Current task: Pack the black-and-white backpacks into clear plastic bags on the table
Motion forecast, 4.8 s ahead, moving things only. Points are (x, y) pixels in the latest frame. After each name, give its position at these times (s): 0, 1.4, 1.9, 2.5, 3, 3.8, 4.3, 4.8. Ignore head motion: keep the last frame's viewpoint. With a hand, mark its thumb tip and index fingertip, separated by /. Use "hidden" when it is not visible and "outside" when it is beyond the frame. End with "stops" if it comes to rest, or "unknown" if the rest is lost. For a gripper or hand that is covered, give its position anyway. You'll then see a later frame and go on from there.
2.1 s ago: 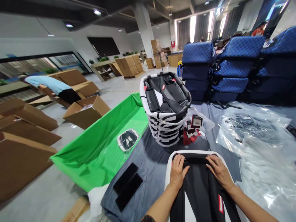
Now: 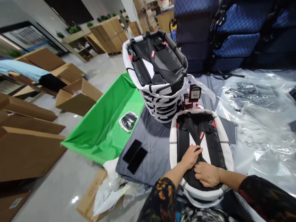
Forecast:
black-and-white backpack: (200, 154) (204, 156) (211, 158) (244, 197) stops
clear plastic bag: hidden outside outside outside outside outside (226, 155) (208, 168)
left hand: (199, 154)/(204, 149) (199, 149)/(200, 139) (209, 161)/(209, 155) (287, 188)/(268, 160) outside outside (218, 186)/(204, 177) (192, 153)/(188, 161)
right hand: (200, 181)/(199, 180) (211, 169)/(209, 157) outside outside unknown

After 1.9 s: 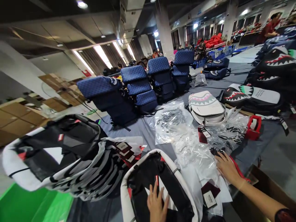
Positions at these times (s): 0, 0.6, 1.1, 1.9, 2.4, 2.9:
black-and-white backpack: (157, 192) (156, 214) stops
clear plastic bag: (224, 134) (213, 138) (224, 138) (195, 117) (166, 177) (171, 201)
left hand: (163, 195)/(163, 187) (191, 170)/(182, 158) (213, 152)/(211, 149) (223, 161)/(214, 147) outside (131, 210)/outside
right hand: (216, 165)/(212, 161) (221, 142)/(219, 143) (252, 136)/(245, 136) (190, 30)/(188, 46) (162, 111)/(164, 114) (174, 181)/(162, 190)

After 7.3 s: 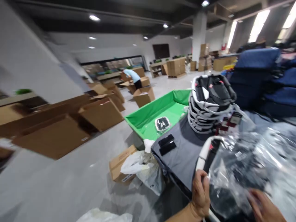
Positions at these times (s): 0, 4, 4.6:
clear plastic bag: (243, 176) (235, 183) (233, 184)
left hand: (204, 180)/(209, 178) (201, 174)/(199, 180) outside

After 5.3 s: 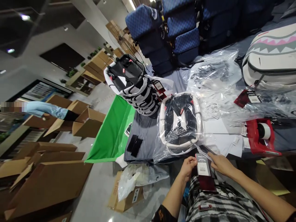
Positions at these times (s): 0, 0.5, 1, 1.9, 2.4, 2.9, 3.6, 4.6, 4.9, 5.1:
clear plastic bag: (179, 128) (179, 128) (179, 128) (179, 128) (182, 130) (183, 130) (185, 132) (189, 134) stops
dark red hang tag with white label: (204, 172) (208, 173) (213, 172) (217, 176) (199, 146) hidden hidden hidden hidden hidden
left hand: (199, 161)/(196, 162) (201, 163)/(197, 164) (203, 161)/(200, 165) (215, 167)/(214, 172) (196, 152)/(198, 144) (205, 125)/(207, 118) (206, 175)/(211, 171) (158, 173)/(162, 174) (160, 157)/(163, 161) (162, 156)/(164, 162)
right hand: (212, 162)/(207, 158) (214, 163)/(212, 160) (209, 170)/(207, 174) (220, 176)/(216, 172) (208, 127)/(207, 132) (210, 144)/(210, 142) (224, 156)/(228, 155) (237, 176)/(243, 180) (224, 156)/(226, 161) (222, 153)/(225, 158)

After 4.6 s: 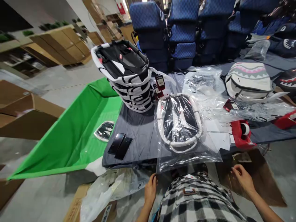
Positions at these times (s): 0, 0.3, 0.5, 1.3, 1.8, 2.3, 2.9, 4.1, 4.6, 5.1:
clear plastic bag: (183, 133) (185, 131) (185, 131) (183, 131) (184, 130) (182, 126) (181, 125) (182, 125) (181, 125) (176, 125)
left hand: (155, 172)/(156, 174) (157, 155)/(159, 159) (161, 154)/(160, 161) (154, 154)/(155, 157) (155, 165)/(160, 160) (154, 161)/(158, 157) (151, 156)/(155, 156) (179, 144)/(177, 147) stops
right hand: (228, 164)/(231, 167) (217, 149)/(218, 153) (215, 146)/(217, 151) (216, 145)/(217, 148) (222, 156)/(217, 150) (221, 154)/(214, 154) (220, 148)/(217, 147) (217, 138)/(216, 139) (217, 140)/(217, 143) (256, 141)/(257, 145)

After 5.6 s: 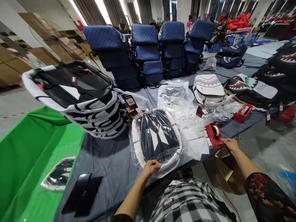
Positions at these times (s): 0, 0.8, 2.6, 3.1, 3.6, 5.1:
left hand: (163, 163)/(157, 168) (162, 163)/(160, 166) (148, 170)/(149, 172) (147, 172)/(148, 173) (148, 171)/(148, 172) (149, 169)/(148, 170)
right hand: (221, 138)/(223, 141) (171, 153)/(177, 153) unknown

